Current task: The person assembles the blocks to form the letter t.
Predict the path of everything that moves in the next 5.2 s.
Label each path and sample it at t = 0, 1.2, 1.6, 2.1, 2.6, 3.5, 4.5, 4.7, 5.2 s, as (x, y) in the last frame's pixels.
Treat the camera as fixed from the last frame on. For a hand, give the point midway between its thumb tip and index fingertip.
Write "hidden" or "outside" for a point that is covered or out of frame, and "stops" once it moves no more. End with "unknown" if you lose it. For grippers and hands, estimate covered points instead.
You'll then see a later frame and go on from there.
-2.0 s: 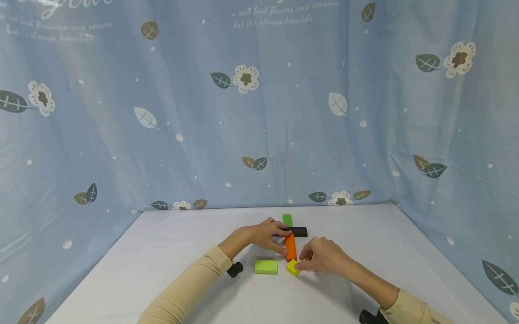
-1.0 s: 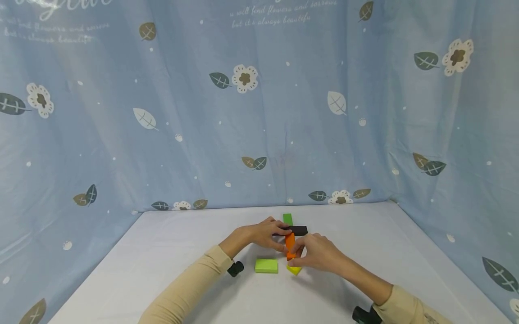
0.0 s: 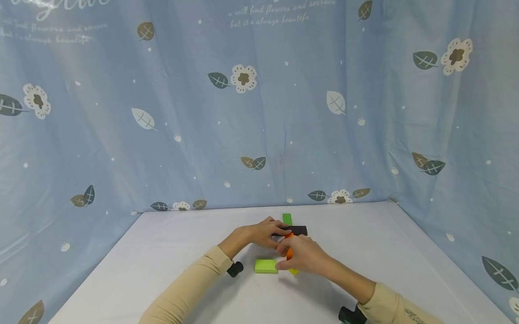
light green rectangular block: (266, 266) (266, 266) (266, 266) (267, 266) (268, 266) (269, 265) (286, 253) (288, 251) (294, 250)
right hand: (275, 265) (271, 271) (270, 271) (270, 271) (270, 271) (273, 268) (291, 257) (293, 255) (299, 253)

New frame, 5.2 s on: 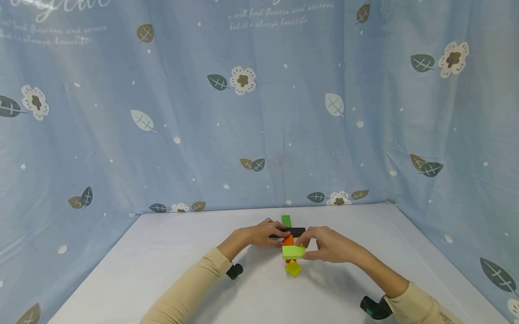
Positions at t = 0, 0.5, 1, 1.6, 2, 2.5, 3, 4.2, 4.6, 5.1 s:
light green rectangular block: (294, 252) (301, 251) (307, 252) (309, 253) (310, 254) (312, 255) (314, 255) (314, 264) stops
right hand: (298, 255) (305, 254) (311, 254) (313, 254) (315, 255) (316, 257) (319, 257) (318, 266) stops

